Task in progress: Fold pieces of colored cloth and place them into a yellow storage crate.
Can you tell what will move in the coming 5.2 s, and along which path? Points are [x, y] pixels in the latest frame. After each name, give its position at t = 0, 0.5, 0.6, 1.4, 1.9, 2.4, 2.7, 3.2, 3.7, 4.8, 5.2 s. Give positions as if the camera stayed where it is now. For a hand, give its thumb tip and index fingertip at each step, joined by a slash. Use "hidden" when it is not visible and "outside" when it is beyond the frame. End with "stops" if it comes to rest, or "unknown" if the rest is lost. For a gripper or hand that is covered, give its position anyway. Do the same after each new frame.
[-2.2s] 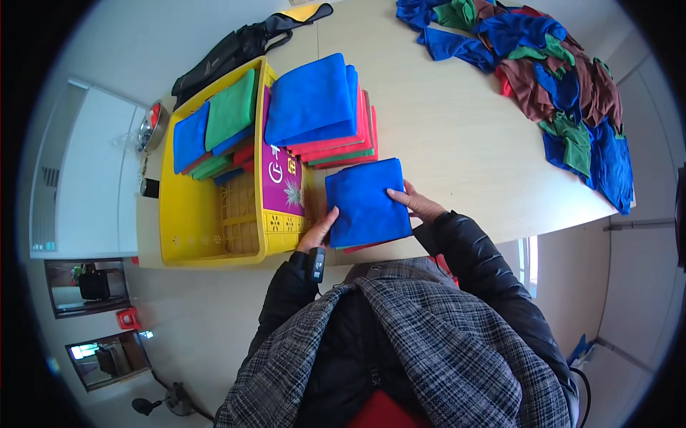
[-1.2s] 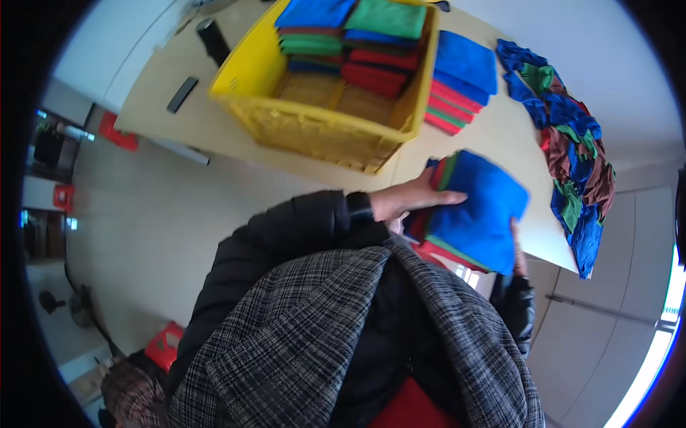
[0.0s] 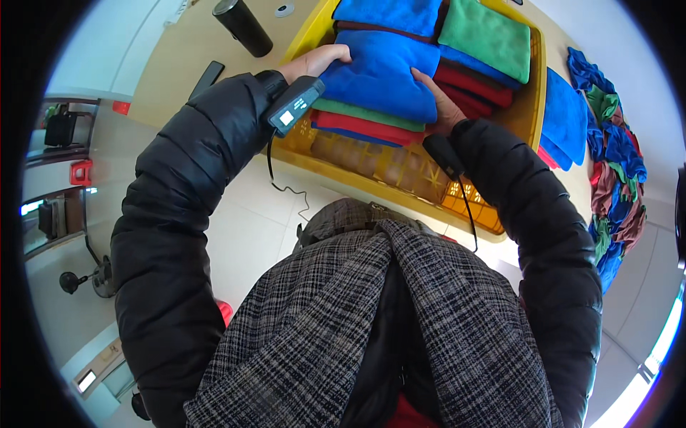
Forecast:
stack of folded blue, green and red cloths: [377, 81] [359, 107] [360, 110] [361, 128] stops
folded blue cloths: [565, 116] [565, 116] [565, 116] [565, 116] [565, 116] [565, 116] [564, 120] [563, 112] [562, 110] [454, 97] [455, 94]
stack of folded red cloths: [548, 157] [548, 157] [548, 157] [548, 157] [548, 157] [548, 157] [549, 160] [552, 154] [550, 155] [443, 180] [430, 156]
left hand: [353, 52]/[358, 59] [349, 75]/[346, 62] [348, 93]/[352, 75] [343, 129]/[356, 104] [549, 145]/[551, 131] [538, 140]/[572, 119] [533, 137]/[567, 117] [539, 135]/[566, 105] [546, 138]/[575, 117] [431, 134]/[471, 89] [437, 132]/[472, 99]
right hand: [412, 68]/[386, 79] [384, 101]/[374, 116] [385, 101]/[377, 119] [515, 120]/[488, 106] [562, 163]/[545, 159] [557, 148]/[539, 145] [554, 140]/[533, 141] [563, 125]/[538, 114] [569, 129]/[546, 112] [498, 98]/[470, 98] [490, 111]/[472, 105]

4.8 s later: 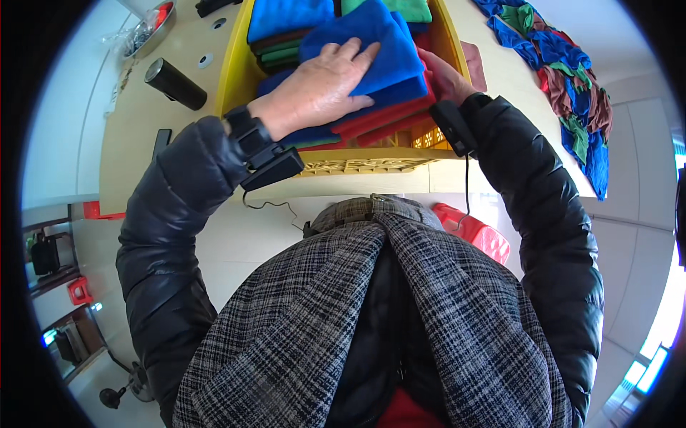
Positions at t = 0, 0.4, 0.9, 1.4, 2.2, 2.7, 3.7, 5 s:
folded blue cloths: [367, 56] [372, 60] [435, 71] [378, 84] [391, 89] [374, 96] [374, 95] [376, 52]
stack of folded red cloths: [386, 118] [373, 114] [438, 132] [383, 139] [375, 133] stops
left hand: [361, 93]/[374, 39] [371, 95]/[386, 54] [394, 123]/[402, 89] [379, 126]/[401, 98] [371, 133]/[392, 104] [360, 103]/[374, 79] [347, 131]/[361, 103] [381, 117]/[395, 100]
right hand: [408, 43]/[386, 57] [412, 62]/[394, 66] [424, 88]/[423, 85] [400, 103]/[403, 98] [393, 95]/[397, 100] [392, 113]/[385, 99] [402, 121]/[394, 99] [412, 40]/[411, 32]

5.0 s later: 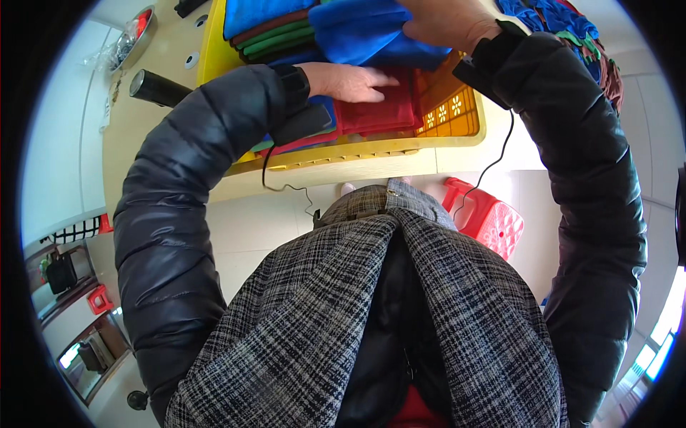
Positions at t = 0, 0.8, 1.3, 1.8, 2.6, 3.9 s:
folded blue cloths: [370, 32] [373, 88] [383, 86] stops
brown-topped stack of folded cloths: [479, 37] [479, 37] [479, 37] [479, 37] [476, 33] [496, 2]
left hand: [383, 100]/[397, 80] [320, 74]/[317, 72] [381, 89]/[389, 51] [396, 102]/[407, 61] [371, 73]/[374, 40] [249, 55]/[239, 39]
right hand: [409, 16]/[408, 7] [402, 94]/[390, 89] [513, 34]/[504, 25] [485, 47]/[479, 57] [477, 48]/[468, 61] [522, 3]/[511, 7]

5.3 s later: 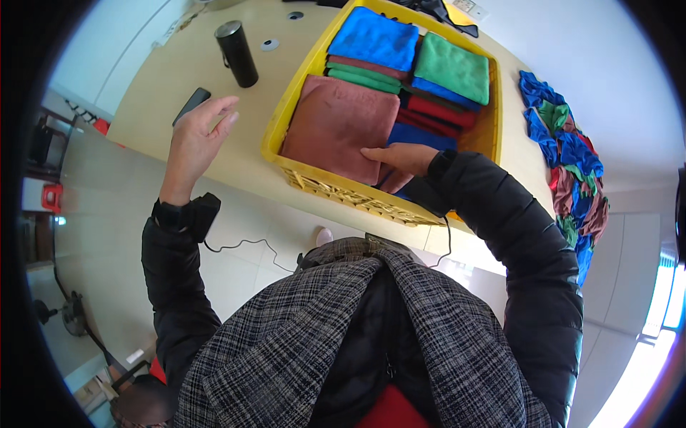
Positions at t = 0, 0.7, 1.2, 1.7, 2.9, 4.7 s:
folded red cloths: [499, 167] [499, 167] [495, 145] [554, 169] [431, 166] [409, 155]
left hand: [234, 115]/[232, 100] [318, 143]/[317, 138] [310, 144]/[306, 138] [323, 142]/[318, 137] [343, 157]/[338, 152] unknown
right hand: [364, 153]/[365, 169] [487, 163]/[483, 170] [469, 140]/[461, 143] [537, 156]/[532, 150] [448, 161]/[456, 144] [523, 332]/[518, 323]

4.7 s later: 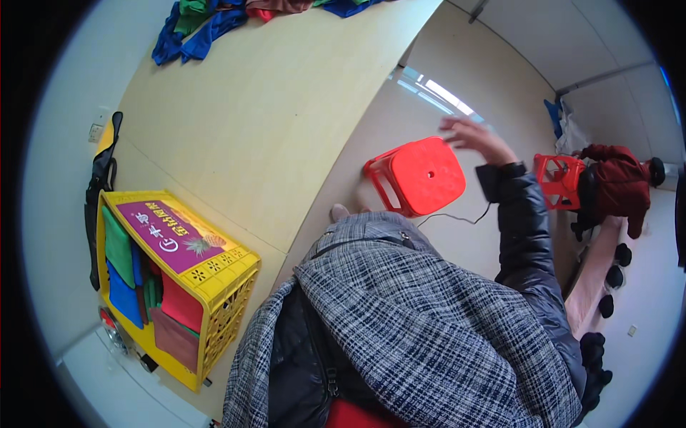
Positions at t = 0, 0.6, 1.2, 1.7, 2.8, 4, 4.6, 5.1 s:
right hand: [457, 123]/[444, 120] [488, 244]/[482, 242] [537, 89]/[533, 90] [518, 116]/[517, 118] [507, 100]/[505, 101] [494, 130]/[491, 132] [451, 46]/[448, 47] [363, 0]/outside

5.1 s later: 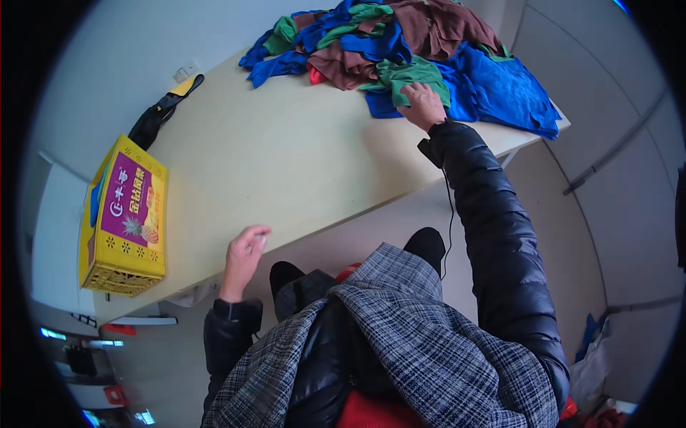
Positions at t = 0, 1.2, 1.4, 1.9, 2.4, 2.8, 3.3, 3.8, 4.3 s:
green cloth: [415, 81] [317, 200] [319, 199] [328, 152] [258, 115] [226, 141] [298, 185] [293, 185] [292, 189]
left hand: [269, 248]/[272, 241] [269, 192]/[269, 178] [286, 175]/[285, 164] [222, 117]/[230, 118] [117, 119]/[118, 118] [96, 107]/[100, 101] [245, 93]/[245, 85] [287, 270]/[289, 272] [292, 255]/[297, 254]
right hand: [401, 102]/[402, 92] [311, 264]/[309, 259] [324, 264]/[321, 263] [397, 114]/[386, 106] [371, 11]/[363, 17] [322, 25]/[319, 44] [385, 158]/[382, 162] [311, 214]/[307, 198] [306, 216]/[306, 206]

